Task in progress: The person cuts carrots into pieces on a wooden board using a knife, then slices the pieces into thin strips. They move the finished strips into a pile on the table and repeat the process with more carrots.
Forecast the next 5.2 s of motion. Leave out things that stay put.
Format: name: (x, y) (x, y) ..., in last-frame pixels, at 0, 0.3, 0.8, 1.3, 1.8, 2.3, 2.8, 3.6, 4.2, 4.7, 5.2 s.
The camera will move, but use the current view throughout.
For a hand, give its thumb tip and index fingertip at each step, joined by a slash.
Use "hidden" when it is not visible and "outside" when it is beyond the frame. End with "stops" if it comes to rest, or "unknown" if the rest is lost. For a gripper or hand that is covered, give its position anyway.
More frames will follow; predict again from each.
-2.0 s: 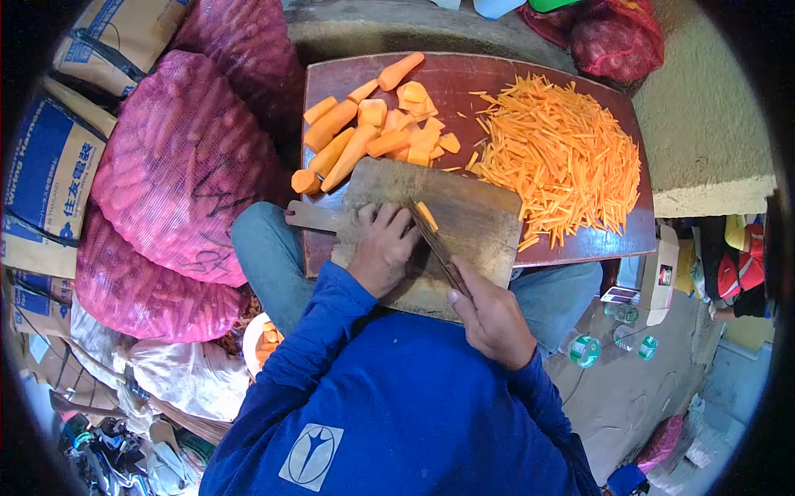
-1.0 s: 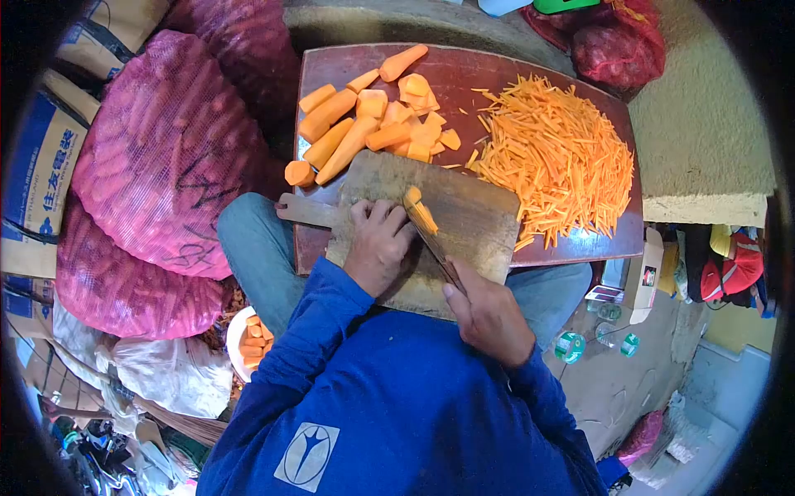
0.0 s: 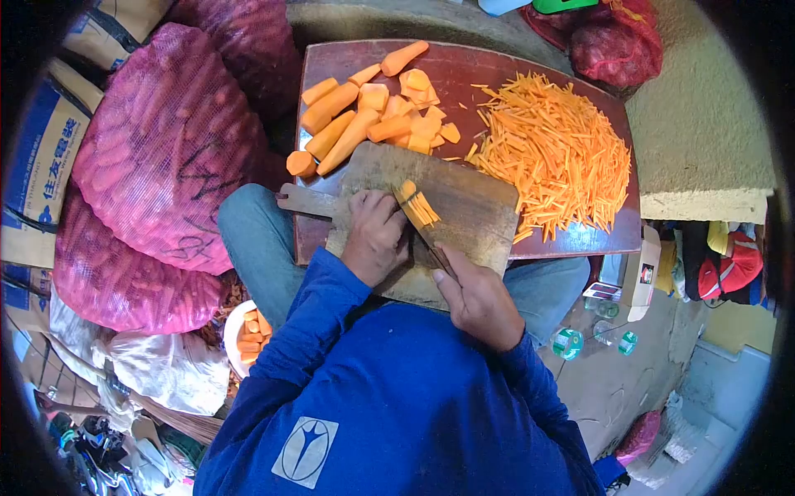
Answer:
kitchen knife: (424, 234) (423, 236) (452, 241) (422, 224) (524, 187) (524, 212) (470, 226) (467, 227) (483, 240) (458, 231) (468, 234)
small carrot piece: (419, 207) (418, 208) (422, 207) (427, 206) (493, 164) hidden hidden hidden hidden hidden hidden
stack of carrot slices: (417, 86) (417, 86) (417, 86) (417, 86) (417, 86) (417, 86) (417, 85) (422, 92) (418, 199) (417, 198) (427, 205)
left hand: (403, 234)/(410, 211) (402, 236)/(406, 215) (402, 214)/(404, 198) (377, 194)/(376, 186) (432, 199)/(429, 187) (499, 131)/(504, 115) (414, 101)/(426, 74) (431, 114)/(438, 81) (409, 223)/(415, 198) (413, 218)/(415, 184) (420, 226)/(426, 186)
right hand: (439, 280)/(443, 249) (440, 279)/(443, 251) (465, 283)/(466, 255) (441, 259)/(433, 236) (534, 230)/(543, 209) (526, 260)/(539, 241) (469, 277)/(480, 257) (465, 278)/(476, 257) (489, 290)/(501, 266) (472, 271)/(476, 248) (484, 272)/(485, 251)

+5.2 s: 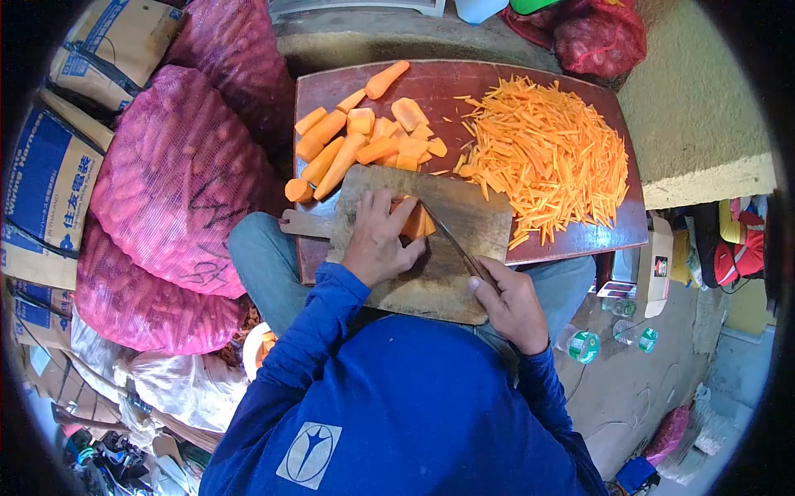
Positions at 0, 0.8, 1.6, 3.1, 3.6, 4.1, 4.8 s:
kitchen knife: (455, 243) (453, 242) (448, 253) (429, 249) (416, 230) (429, 255) (421, 245)
left hand: (413, 240)/(413, 201) (405, 230)/(397, 201) (417, 252)/(423, 228) (410, 260)/(420, 237) (407, 258)/(418, 235) (403, 257)/(410, 233) (404, 258)/(411, 236)
right hand: (473, 279)/(474, 259) (470, 284)/(469, 263) (459, 292)/(463, 258) (439, 281)/(443, 255) (430, 272)/(434, 244) (435, 286)/(438, 255) (431, 285)/(433, 253)

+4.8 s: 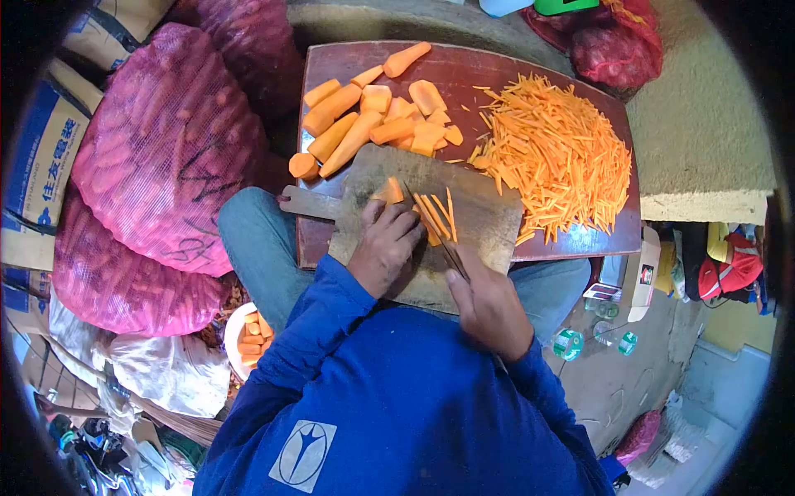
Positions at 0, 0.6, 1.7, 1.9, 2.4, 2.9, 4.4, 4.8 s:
kitchen knife: (439, 236) (438, 237) (430, 233) (438, 241) (437, 237) (456, 238) (469, 258) (481, 248)
stack of carrot slices: (430, 222) (433, 224) (433, 223) (433, 228) (434, 227) (437, 235) (448, 235) (455, 226)
left hand: (414, 247)/(424, 224) (414, 248)/(424, 226) (417, 252)/(427, 230) (414, 252)/(423, 233) (414, 249)/(425, 229) (413, 240)/(419, 222) (424, 253)/(443, 238) (431, 235)/(440, 222)
right hand: (446, 278)/(451, 245) (447, 274)/(452, 245) (441, 273)/(443, 249) (449, 283)/(451, 257) (450, 280)/(451, 254) (472, 283)/(473, 259) (482, 299)/(484, 270) (491, 288)/(494, 261)

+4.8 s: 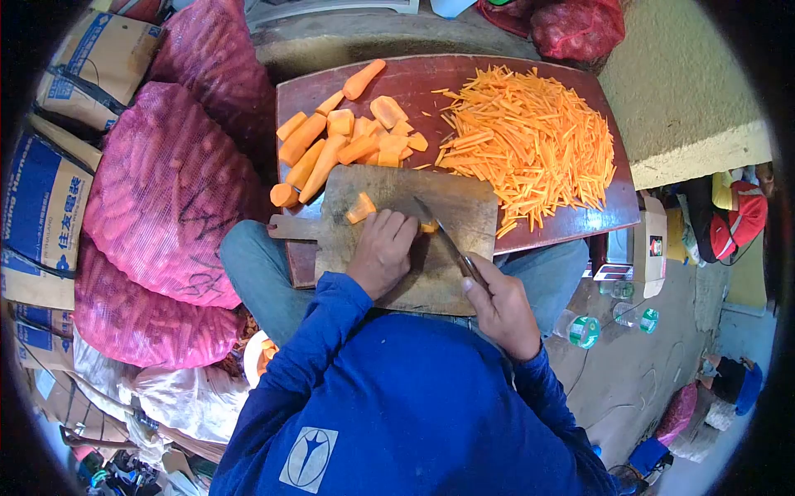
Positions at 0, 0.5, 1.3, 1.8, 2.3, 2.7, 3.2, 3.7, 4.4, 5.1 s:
kitchen knife: (450, 244) (453, 248) (433, 250) (426, 241) (424, 242) (429, 250) (421, 244) (419, 245) (419, 256) (404, 237)
left hand: (406, 240)/(412, 226) (406, 245)/(414, 234) (409, 251)/(418, 233) (407, 253)/(415, 231) (406, 250)/(413, 229) (404, 257)/(410, 234) (407, 254)/(411, 237) (407, 252)/(407, 238) (362, 228)/(361, 206) (360, 227)/(354, 197)
right hand: (465, 282)/(467, 255) (466, 284)/(466, 262) (452, 289)/(455, 265) (442, 276)/(439, 252) (439, 281)/(440, 249) (447, 285)/(445, 260) (436, 279)/(436, 257) (438, 280)/(435, 259) (450, 293)/(447, 271) (432, 269)/(427, 245)

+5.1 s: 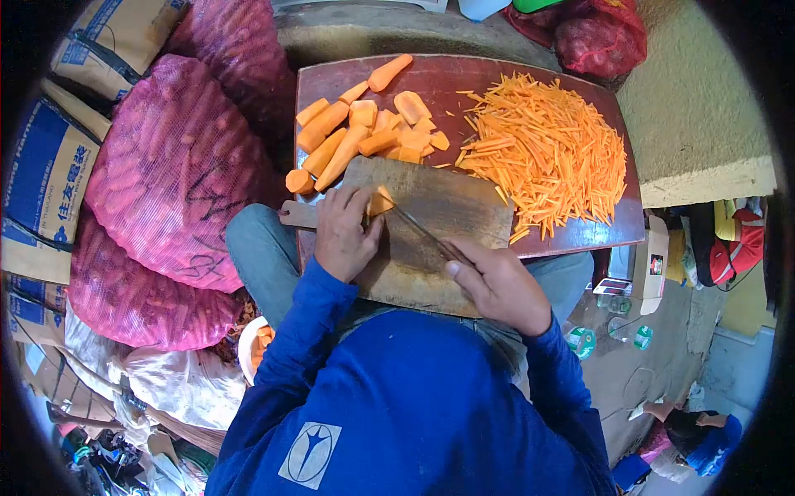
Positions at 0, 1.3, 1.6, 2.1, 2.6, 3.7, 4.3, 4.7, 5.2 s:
kitchen knife: (425, 234) (460, 262) (452, 243) (446, 248) (438, 243) (428, 262) (428, 265) (504, 201) (490, 222)
small carrot wedge: (379, 202) (438, 228) (439, 225) (440, 237) (436, 234) (438, 232) (438, 232) (474, 166) hidden
left hand: (376, 220)/(374, 190) (426, 252)/(436, 231) (423, 252)/(433, 227) (417, 262)/(429, 235) (412, 260)/(422, 230) (413, 242)/(413, 213) (407, 203)/(403, 184) (394, 227)/(390, 213) (394, 157)/(390, 135)
right hand: (451, 269)/(446, 244) (472, 305)/(477, 275) (460, 279)/(466, 254) (456, 289)/(464, 265) (449, 284)/(455, 260) (446, 308)/(452, 280) (453, 318)/(455, 291) (512, 231)/(514, 213) (500, 259)/(502, 241)

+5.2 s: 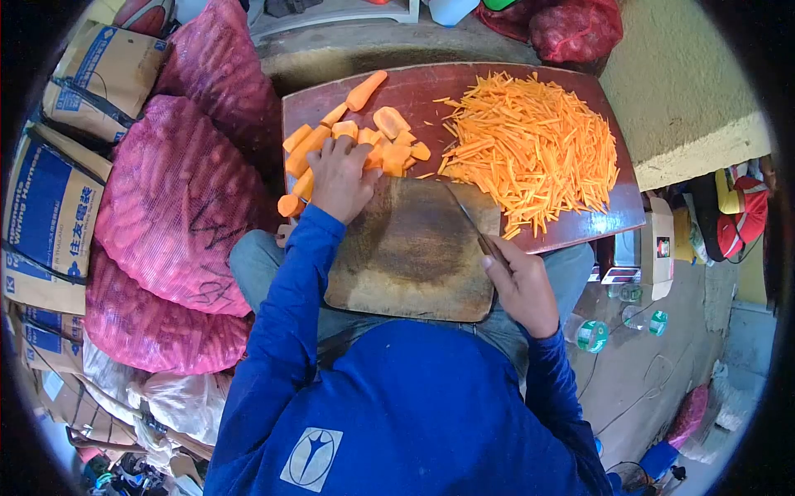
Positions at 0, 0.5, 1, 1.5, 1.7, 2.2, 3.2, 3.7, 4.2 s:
kitchen knife: (472, 226) (467, 231) (469, 229) (462, 227) (445, 253) (430, 246) (433, 255) (432, 262) (426, 264)
broad carrot slab: (391, 122) (396, 118) (396, 120) (430, 243) (422, 243) (418, 233) (418, 238) (421, 243) (422, 245)
left hand: (376, 173)/(369, 153) (389, 127)/(389, 104) (392, 121)/(404, 104) (425, 248)/(422, 223) (425, 259)/(427, 235) (419, 265)/(425, 247) (417, 269)/(423, 245) (411, 272)/(419, 249) (408, 275)/(415, 250)
right hand: (485, 261)/(487, 243) (479, 266)/(482, 254) (485, 265)/(485, 246) (485, 263)/(481, 247) (465, 289)/(464, 261) (444, 287)/(449, 262) (445, 290)/(446, 264) (449, 302)/(447, 275) (440, 301)/(442, 279)

